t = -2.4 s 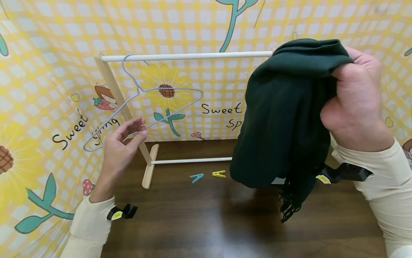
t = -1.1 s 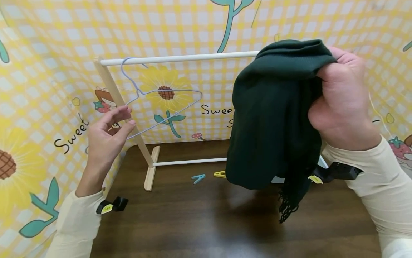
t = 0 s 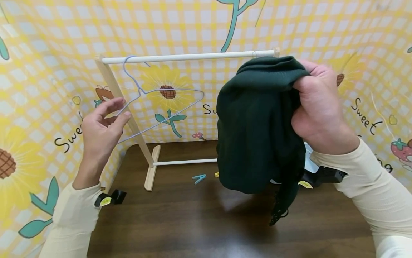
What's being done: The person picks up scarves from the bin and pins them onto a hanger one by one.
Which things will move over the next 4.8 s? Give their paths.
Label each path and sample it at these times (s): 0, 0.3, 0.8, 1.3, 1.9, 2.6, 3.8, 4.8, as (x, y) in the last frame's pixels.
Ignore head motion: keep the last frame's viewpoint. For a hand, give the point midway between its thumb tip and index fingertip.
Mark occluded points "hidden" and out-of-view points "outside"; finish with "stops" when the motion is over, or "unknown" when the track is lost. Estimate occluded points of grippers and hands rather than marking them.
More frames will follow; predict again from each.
dark green fringed scarf: (259, 130) (256, 133) (250, 142) (249, 147) (244, 152) (245, 160) (241, 167) (236, 169)
light blue wire hanger: (145, 108) (145, 108) (145, 108) (145, 108) (145, 108) (146, 109) (141, 106) (131, 110)
left hand: (122, 107) (121, 106) (122, 103) (128, 98) (131, 94) (143, 91) (138, 87) (127, 92)
right hand: (267, 69) (265, 75) (256, 86) (254, 92) (243, 100) (244, 111) (238, 121) (234, 124)

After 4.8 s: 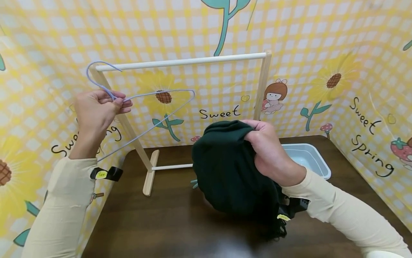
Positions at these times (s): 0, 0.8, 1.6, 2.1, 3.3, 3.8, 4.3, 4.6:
dark green fringed scarf: (230, 173) (220, 163) (201, 157) (187, 172) (169, 169) (159, 163) (160, 164) (166, 170)
light blue wire hanger: (125, 116) (128, 129) (128, 130) (130, 131) (128, 141) (124, 161) (119, 181) (134, 139)
left hand: (121, 98) (124, 113) (122, 113) (124, 115) (116, 124) unknown
right hand: (227, 128) (218, 117) (201, 111) (186, 112) (151, 103) (145, 90) (145, 87) (156, 98)

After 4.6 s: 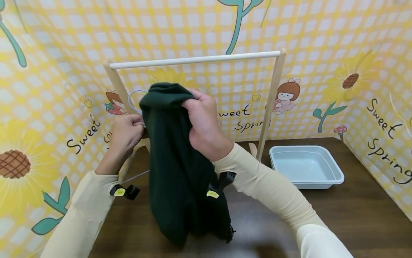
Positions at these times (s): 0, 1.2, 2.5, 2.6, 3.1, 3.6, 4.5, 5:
dark green fringed scarf: (176, 168) (185, 177) (184, 183) (185, 186) (186, 199) (184, 194) (182, 192) (188, 181)
light blue wire hanger: (145, 136) (163, 136) (164, 143) (164, 142) (169, 146) (165, 142) (169, 144) (169, 148)
left hand: (141, 126) (155, 123) (157, 130) (158, 130) (161, 134) (160, 131) (163, 134) (163, 136)
right hand: (169, 96) (177, 128) (182, 129) (183, 136) (178, 153) (172, 155) (175, 150) (191, 126)

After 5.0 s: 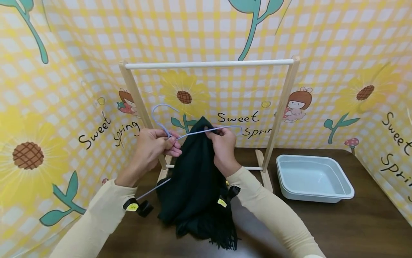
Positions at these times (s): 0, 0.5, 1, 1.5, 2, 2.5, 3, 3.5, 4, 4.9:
dark green fringed scarf: (193, 183) (199, 192) (201, 198) (203, 199) (203, 201) (203, 199) (200, 199) (198, 201) (198, 196) (203, 201)
light blue wire hanger: (177, 149) (178, 150) (178, 150) (180, 149) (180, 150) (184, 145) (184, 145) (185, 150) (184, 152) (184, 148)
left hand: (172, 137) (173, 138) (174, 139) (176, 138) (176, 139) (179, 136) (181, 136) (181, 139) (180, 142) (180, 136)
right hand: (199, 129) (191, 138) (187, 155) (176, 180) (180, 180) (176, 175) (176, 173) (180, 162) (186, 150) (169, 184)

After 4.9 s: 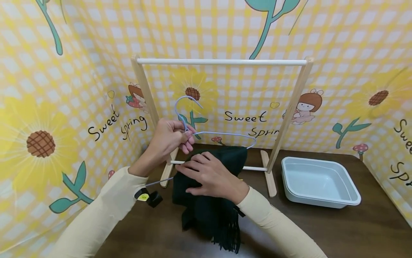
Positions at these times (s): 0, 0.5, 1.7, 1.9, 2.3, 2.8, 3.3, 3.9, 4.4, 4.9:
dark green fringed scarf: (209, 199) (210, 198) (195, 191) (195, 191) (192, 192) (192, 194) (191, 195) (191, 199) (189, 199) (186, 200)
light blue wire hanger: (192, 145) (187, 144) (199, 148) (195, 146) (184, 138) (181, 134) (180, 133) (182, 135) (183, 139) (191, 144)
left hand: (188, 133) (183, 132) (194, 141) (190, 138) (180, 128) (175, 121) (173, 122) (178, 125) (181, 128) (188, 133)
right hand: (175, 180) (176, 173) (182, 137) (179, 152) (181, 172) (172, 173) (162, 172) (163, 167) (158, 166) (164, 154)

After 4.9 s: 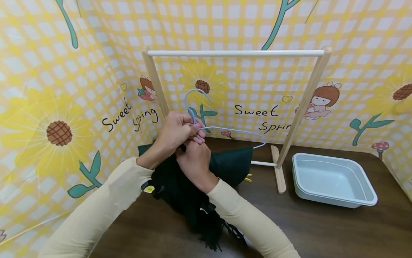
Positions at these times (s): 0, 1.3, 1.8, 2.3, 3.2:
dark green fringed scarf: (193, 192) (213, 177) (216, 176) (192, 196) (183, 185)
light blue wire hanger: (199, 138) (191, 132) (196, 138) (199, 146) (179, 131)
left hand: (197, 127) (188, 117) (194, 125) (197, 135) (176, 118)
right hand: (173, 147) (162, 168) (160, 169) (163, 155) (215, 169)

